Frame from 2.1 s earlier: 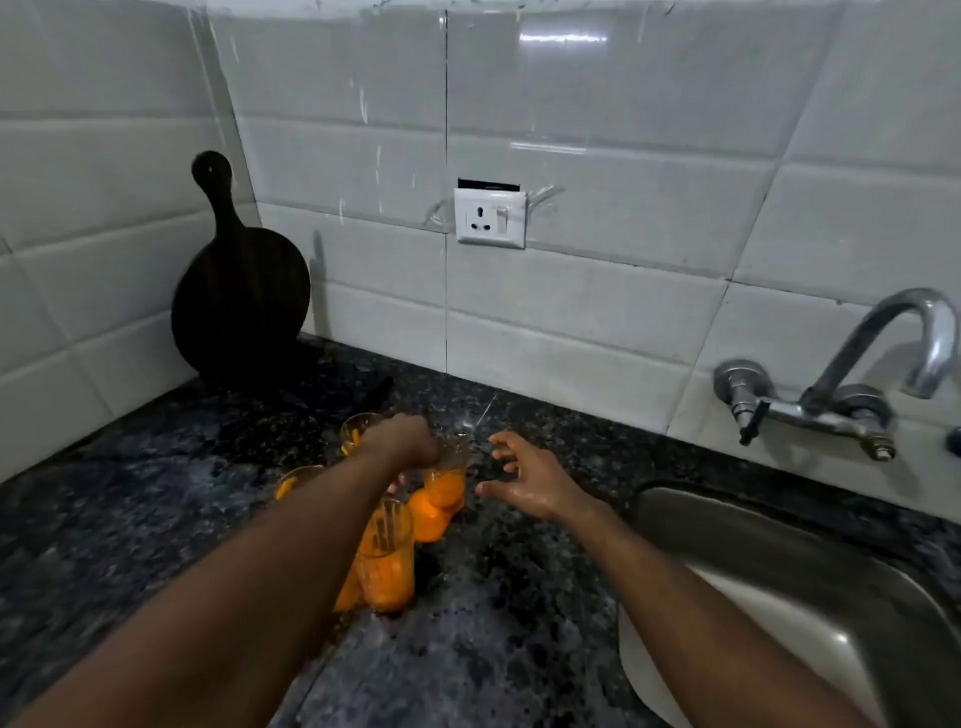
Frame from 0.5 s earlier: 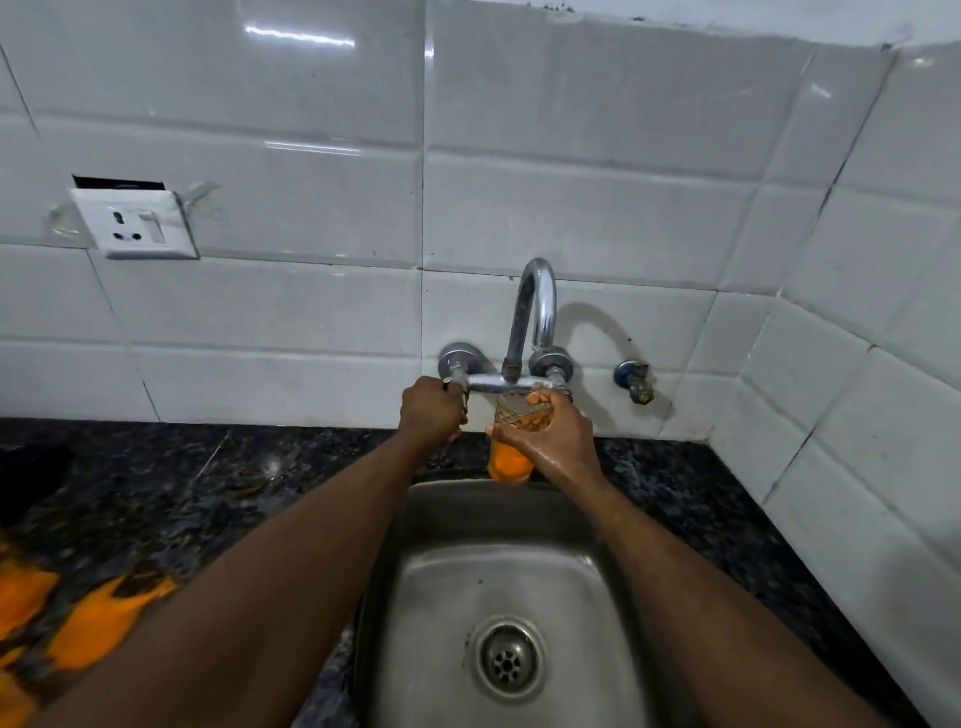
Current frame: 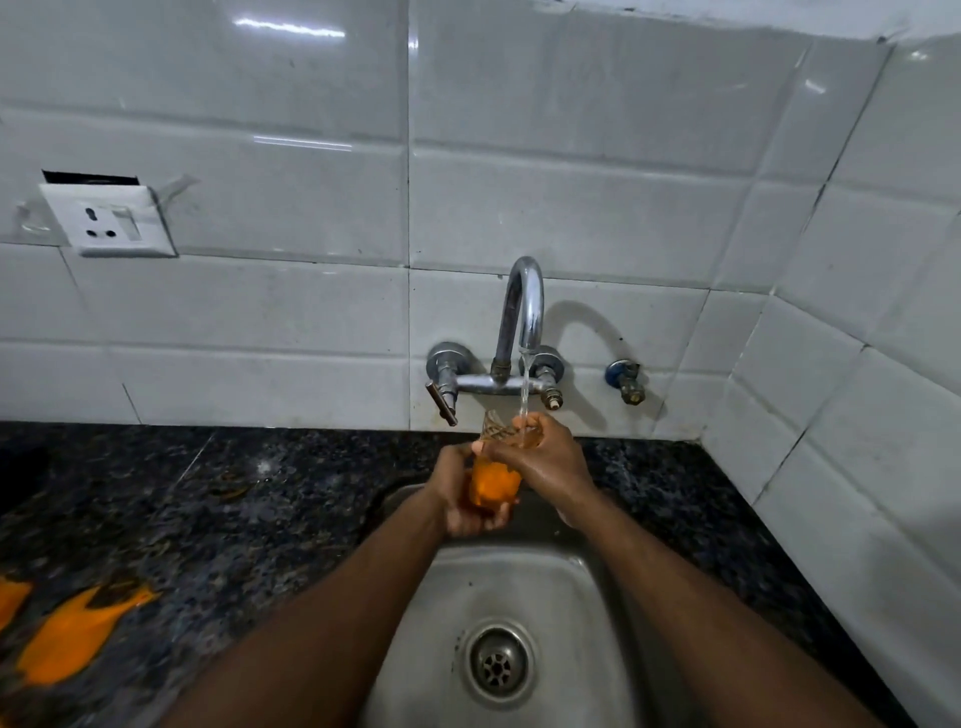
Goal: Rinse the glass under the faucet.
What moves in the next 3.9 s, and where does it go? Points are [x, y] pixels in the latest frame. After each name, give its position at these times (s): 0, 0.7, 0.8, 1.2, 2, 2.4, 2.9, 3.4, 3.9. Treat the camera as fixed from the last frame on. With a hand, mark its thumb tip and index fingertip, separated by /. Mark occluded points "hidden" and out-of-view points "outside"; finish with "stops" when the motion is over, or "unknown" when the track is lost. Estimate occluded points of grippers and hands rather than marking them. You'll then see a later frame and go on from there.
clear patterned drinking glass: [500, 464] [482, 467] [484, 463] [488, 445] [483, 456] [490, 453] [489, 461] [487, 449] [493, 445]
left hand: [480, 447]/[512, 476] [465, 434]/[475, 476] [467, 424]/[480, 454] [457, 417]/[469, 435] [459, 435]/[468, 459] [466, 416]/[473, 440] [468, 423]/[473, 444] [458, 415]/[467, 438] [471, 402]/[474, 419]
right hand: [475, 446]/[507, 419] [503, 503]/[461, 498] [504, 506]/[456, 488] [501, 476]/[473, 460] [513, 481]/[473, 470] [494, 483]/[465, 476] [501, 500]/[460, 481] [506, 484]/[456, 462] [500, 483]/[472, 466]

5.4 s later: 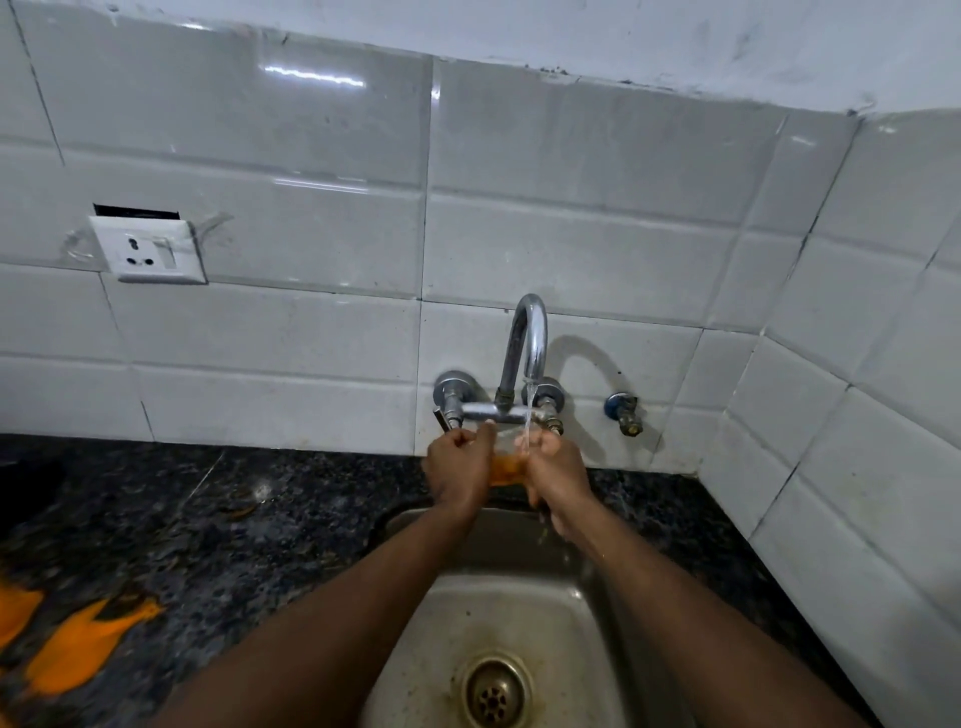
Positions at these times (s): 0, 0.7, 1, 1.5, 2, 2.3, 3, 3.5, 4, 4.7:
left hand: [485, 424]/[491, 443] [489, 417]/[484, 424] [488, 411]/[486, 422] [498, 409]/[495, 440] [507, 410]/[507, 438] [512, 408]/[506, 438] [471, 392]/[493, 430] [489, 408]/[494, 416] [483, 407]/[497, 422] [504, 407]/[496, 436]
right hand: [517, 452]/[508, 452] [487, 506]/[475, 444] [482, 499]/[476, 448] [495, 493]/[502, 441] [498, 493]/[503, 448] [493, 489]/[499, 454] [484, 474]/[506, 398] [512, 407]/[533, 406] [500, 497]/[483, 424] [484, 503]/[504, 408]

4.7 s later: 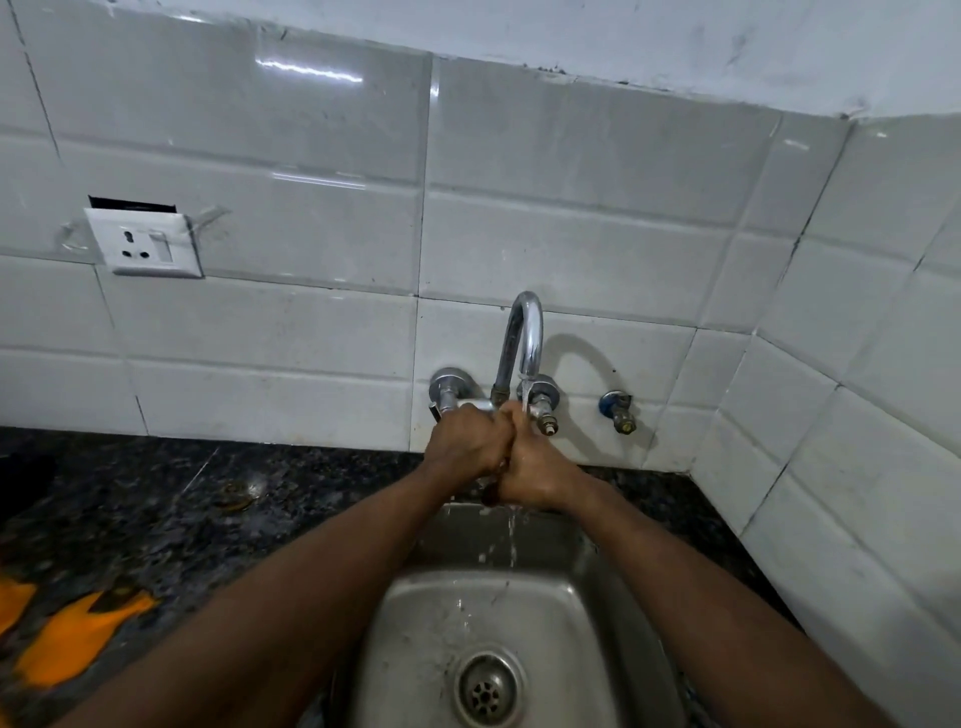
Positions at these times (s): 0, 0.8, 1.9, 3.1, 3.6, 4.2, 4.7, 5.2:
clear patterned drinking glass: [497, 462] [516, 440] [490, 449] [487, 452] [486, 458] [493, 442] [504, 450] [496, 462]
left hand: [500, 403]/[491, 432] [472, 441]/[491, 474] [460, 409]/[458, 437] [469, 427]/[487, 443] [473, 405]/[472, 421] [502, 398]/[498, 407] [500, 394]/[496, 424] [454, 411]/[467, 451]
right hand: [479, 498]/[499, 404] [485, 433]/[535, 400] [506, 411]/[497, 431] [463, 434]/[475, 425] [484, 480]/[480, 438] [483, 477]/[484, 435] [489, 473]/[499, 431] [520, 467]/[498, 428]

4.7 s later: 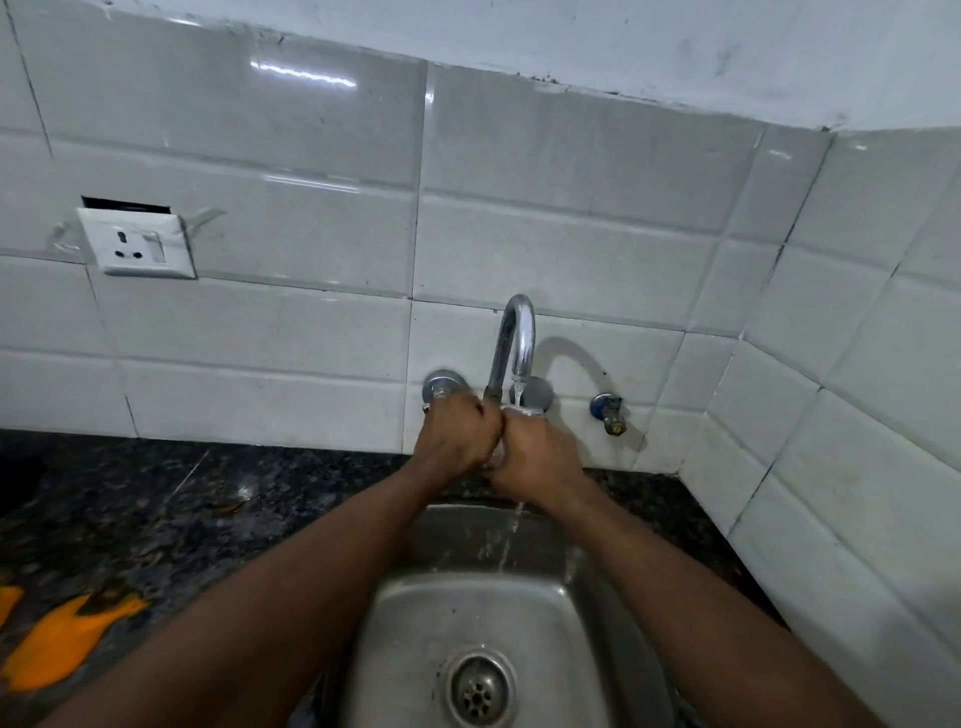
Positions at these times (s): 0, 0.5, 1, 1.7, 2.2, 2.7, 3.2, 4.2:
clear patterned drinking glass: [497, 450] [489, 463] [485, 431] [492, 449] [488, 443] [478, 450] [480, 441] [483, 453]
left hand: [493, 395]/[489, 425] [447, 412]/[460, 452] [439, 418]/[458, 438] [465, 420]/[476, 438] [462, 411]/[468, 426] [465, 411]/[473, 432] [449, 400]/[458, 426] [473, 434]/[488, 465]
right hand: [482, 474]/[491, 432] [513, 467]/[491, 429] [486, 436]/[503, 394] [481, 491]/[446, 465] [488, 478]/[455, 461] [475, 467]/[465, 462] [479, 480]/[449, 470] [461, 466]/[474, 475]

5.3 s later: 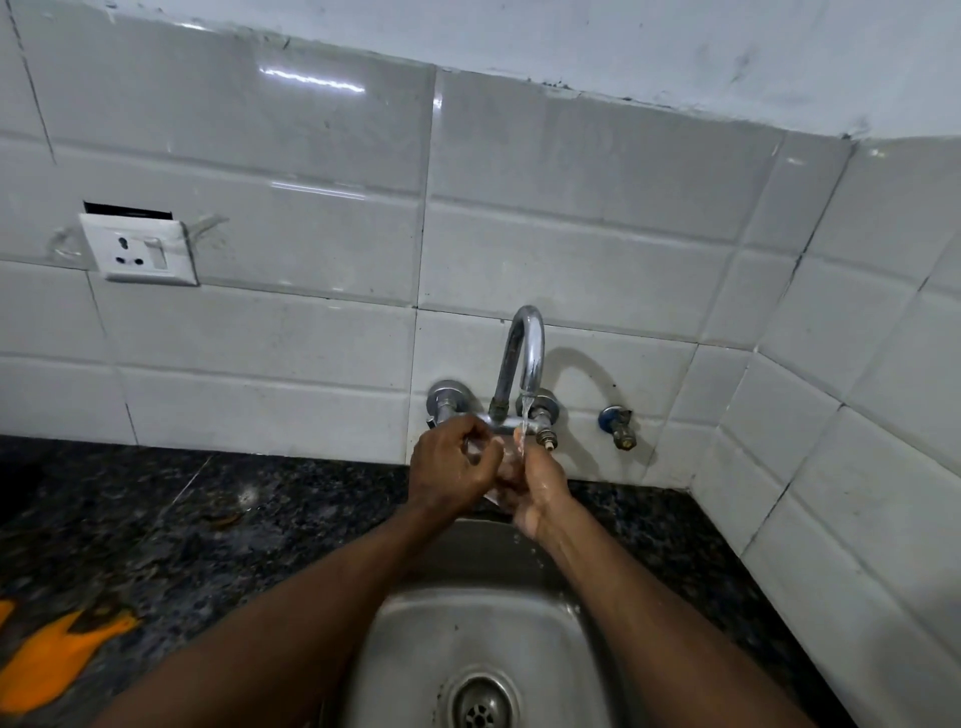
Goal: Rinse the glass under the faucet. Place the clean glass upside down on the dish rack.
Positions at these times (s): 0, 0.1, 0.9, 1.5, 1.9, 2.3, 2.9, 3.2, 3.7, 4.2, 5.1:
clear patterned drinking glass: [503, 462] [497, 465] [502, 466] [504, 486] [497, 490] [478, 481] [508, 478] [512, 458] [490, 493] [380, 461] outside
left hand: [498, 438]/[494, 441] [485, 423]/[482, 439] [459, 454]/[481, 494] [508, 434]/[495, 450] [512, 430]/[501, 444] [455, 446]/[461, 478] [465, 430]/[456, 431] [459, 435]/[467, 473] [511, 433]/[494, 438] [354, 385]/[354, 428] outside
right hand: [510, 435]/[489, 445] [508, 432]/[489, 447] [496, 428]/[516, 463] [526, 460]/[472, 495] [517, 470]/[459, 499] [477, 464]/[499, 455] [486, 476]/[505, 423] [486, 466]/[517, 417] [467, 498]/[479, 463] [351, 481]/[377, 435] outside

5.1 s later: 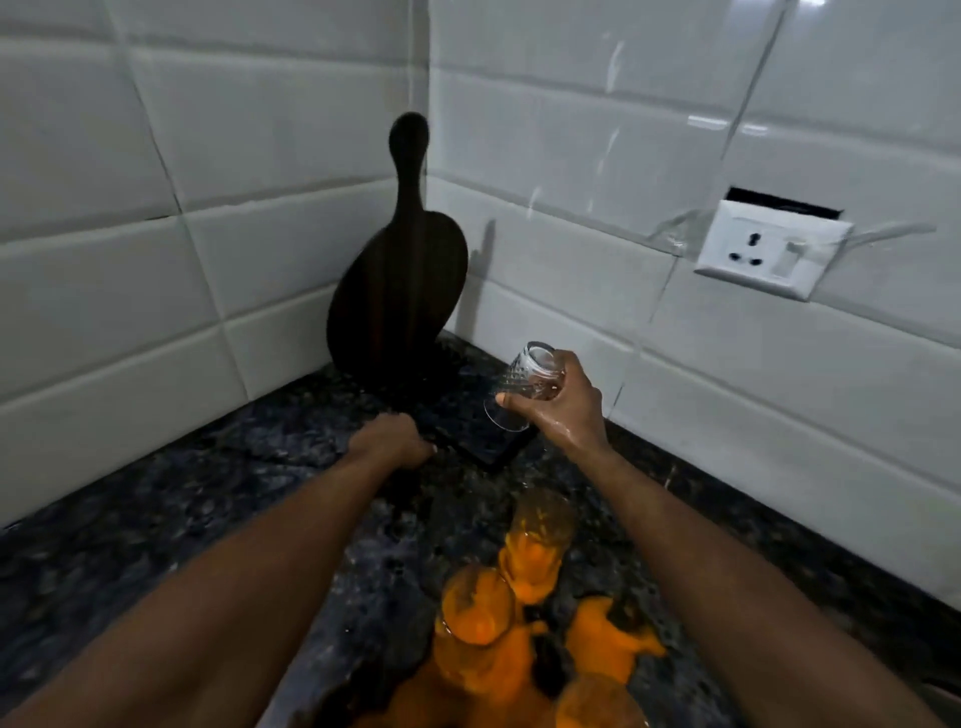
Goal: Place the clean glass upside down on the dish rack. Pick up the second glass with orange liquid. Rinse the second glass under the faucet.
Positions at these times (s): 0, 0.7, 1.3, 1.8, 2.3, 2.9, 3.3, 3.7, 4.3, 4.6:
clear patterned drinking glass: [524, 386] [455, 383] [445, 387] [443, 386] [443, 386] [443, 386] hidden hidden hidden hidden
clear drinking glass with orange liquid: [538, 542] [538, 542] [538, 542] [538, 542] [538, 543] outside outside outside outside outside
left hand: [439, 444]/[397, 428] [446, 485]/[410, 441] [445, 481]/[396, 430] [479, 458]/[476, 477] [525, 505]/[514, 535] outside/[954, 661] outside outside outside outside
right hand: [498, 399]/[538, 363] [427, 398]/[460, 359] [423, 406]/[456, 365] [499, 405]/[502, 434] [563, 485]/[543, 495] [953, 686]/outside outside outside outside outside

